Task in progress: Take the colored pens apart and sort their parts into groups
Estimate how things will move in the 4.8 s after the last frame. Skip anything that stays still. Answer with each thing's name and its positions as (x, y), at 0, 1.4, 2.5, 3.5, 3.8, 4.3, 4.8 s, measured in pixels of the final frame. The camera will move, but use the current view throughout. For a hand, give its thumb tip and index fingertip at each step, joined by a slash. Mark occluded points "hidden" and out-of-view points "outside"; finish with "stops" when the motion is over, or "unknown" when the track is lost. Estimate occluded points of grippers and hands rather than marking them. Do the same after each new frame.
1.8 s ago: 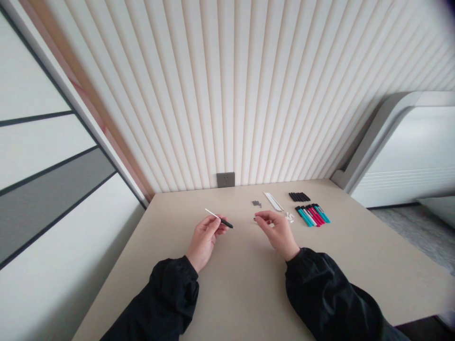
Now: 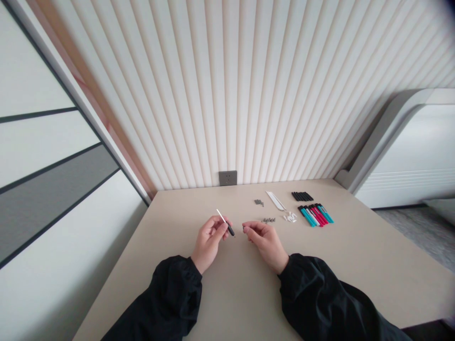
black pen grip with white refill: (227, 225) (235, 239) stops
left hand: (227, 225)/(228, 222) (238, 242)/(242, 238) stops
right hand: (245, 229)/(242, 229) (247, 242)/(240, 239) stops

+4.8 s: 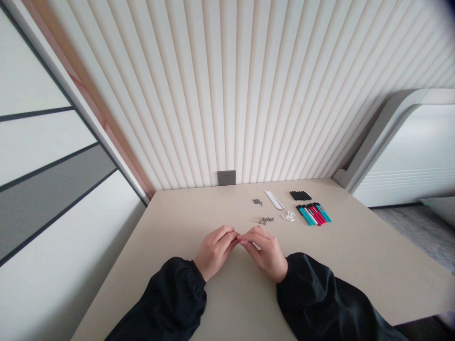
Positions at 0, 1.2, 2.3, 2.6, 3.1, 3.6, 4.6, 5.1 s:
black pen grip with white refill: (235, 239) (225, 221) (231, 227) stops
small silver pen tip: hidden (242, 229) (245, 231) (244, 233) (243, 236) (244, 235) (238, 240) (234, 243)
left hand: (237, 240)/(240, 239) (223, 222)/(226, 219) (229, 228)/(233, 225) (230, 228)/(233, 225) (229, 227)/(233, 225) (229, 227)/(232, 224) (229, 229)/(234, 228) (233, 234)/(236, 226)
right hand: (243, 243)/(237, 240) (245, 231)/(242, 227) (243, 234)/(242, 233) (246, 231)/(244, 243) (240, 239)/(236, 238) (242, 237)/(238, 235) (243, 237)/(241, 248) (246, 232)/(240, 229)

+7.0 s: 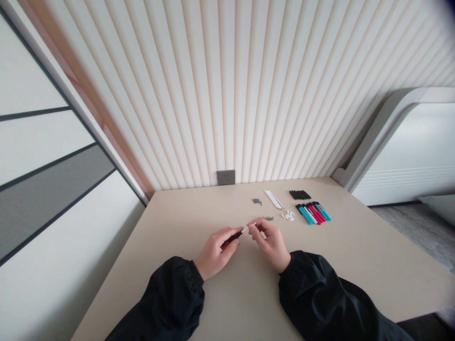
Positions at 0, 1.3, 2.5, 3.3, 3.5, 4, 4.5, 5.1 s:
black pen grip with white refill: (237, 235) (237, 229) (238, 230) (237, 233) (237, 233) (230, 226) (226, 228) (224, 231)
teal pen barrel with black clip: (304, 214) hidden (279, 206) (265, 212) (265, 212) (276, 208) (249, 229) (239, 227)
left hand: (239, 241)/(244, 229) (236, 238)/(239, 230) (237, 239)/(239, 233) (236, 240)/(242, 234) (237, 240)/(242, 234) (233, 233)/(233, 231) (231, 235)/(233, 234) (230, 232)/(229, 229)
right hand: (252, 227)/(249, 230) (283, 204)/(279, 203) (283, 202)/(283, 192) (273, 210)/(275, 205) (272, 211)/(275, 205) (281, 205)/(279, 202) (260, 221)/(257, 217) (252, 225)/(251, 223)

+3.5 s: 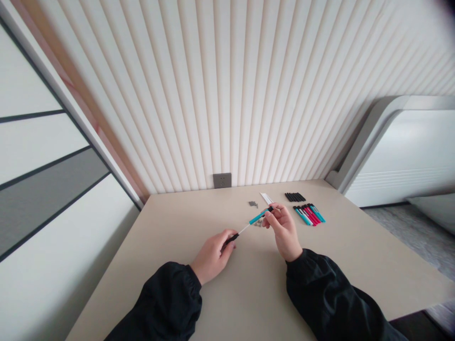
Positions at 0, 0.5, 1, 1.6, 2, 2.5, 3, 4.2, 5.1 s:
black pen grip with white refill: (234, 237) (227, 229) (223, 232) (221, 235) (221, 240) (227, 242) (229, 244) (231, 246) (226, 229)
teal pen barrel with black clip: (261, 215) (272, 211) (245, 232) (236, 230) (232, 235) (231, 236) (234, 240) (236, 241) (258, 225)
left hand: (233, 244)/(239, 237) (229, 237)/(230, 235) (228, 238)/(229, 237) (227, 236)/(226, 233) (229, 239)/(229, 233) (228, 240)/(228, 238) (232, 244)/(238, 238) (233, 245)/(239, 240) (225, 235)/(228, 230)
right hand: (268, 214)/(271, 208) (277, 208)/(275, 205) (256, 224)/(254, 220) (249, 229)/(248, 226) (239, 242)/(236, 242) (268, 215)/(265, 214) (279, 217)/(279, 220) (240, 248)/(238, 237) (256, 225)/(249, 220)

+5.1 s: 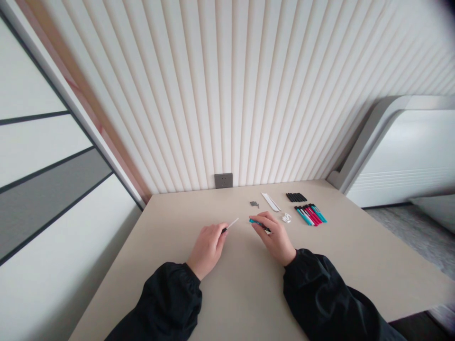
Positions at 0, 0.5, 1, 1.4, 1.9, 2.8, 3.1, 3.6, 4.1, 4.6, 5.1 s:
black pen grip with white refill: (227, 228) (232, 230) (232, 239) (232, 242) (231, 242) (223, 233) (223, 229) (227, 229) stops
small silver pen tip: hidden hidden hidden hidden hidden (211, 233) (211, 229) hidden hidden hidden (217, 227)
teal pen barrel with black clip: (259, 224) (252, 228) (247, 237) (246, 242) (246, 241) (242, 235) (241, 232) (245, 232) (245, 232) (245, 231) (245, 227)
left hand: (226, 235)/(229, 230) (227, 236)/(233, 234) (232, 243)/(237, 236) (237, 246)/(236, 244) (236, 246)/(237, 243) (227, 234)/(225, 223) (222, 228)/(220, 222) (221, 225)/(223, 234) (221, 225)/(223, 237) (219, 226)/(224, 236) (222, 229)/(226, 230)
right hand: (257, 224)/(250, 219) (252, 229)/(245, 225) (246, 239)/(240, 235) (245, 243)/(239, 241) (244, 245)/(238, 239) (240, 235)/(238, 236) (238, 233)/(237, 232) (243, 236)/(241, 232) (243, 235)/(240, 232) (243, 234)/(240, 231) (246, 230)/(244, 222)

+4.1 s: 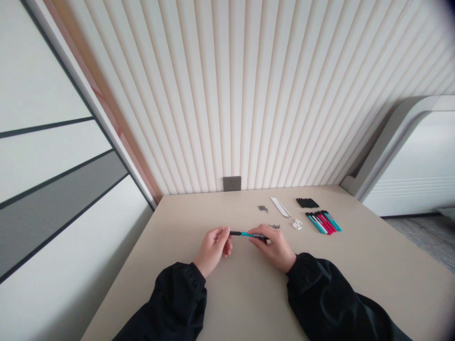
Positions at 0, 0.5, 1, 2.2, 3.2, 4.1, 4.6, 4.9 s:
teal pen barrel with black clip: (254, 237) (254, 235) (254, 231) (252, 229) (252, 229) (252, 233) (255, 226) (255, 227)
left hand: (230, 228)/(232, 240) (228, 229)/(233, 239) (231, 233)/(234, 233) (228, 228)/(230, 236) (229, 231)/(229, 236) (230, 233)/(231, 232) (233, 236)/(234, 233) (236, 239)/(238, 236)
right hand: (252, 240)/(249, 236) (252, 238)/(249, 235) (255, 234)/(252, 226) (256, 232)/(253, 228) (257, 232)/(253, 230) (256, 234)/(253, 235) (265, 224)/(256, 221) (270, 219)/(254, 225)

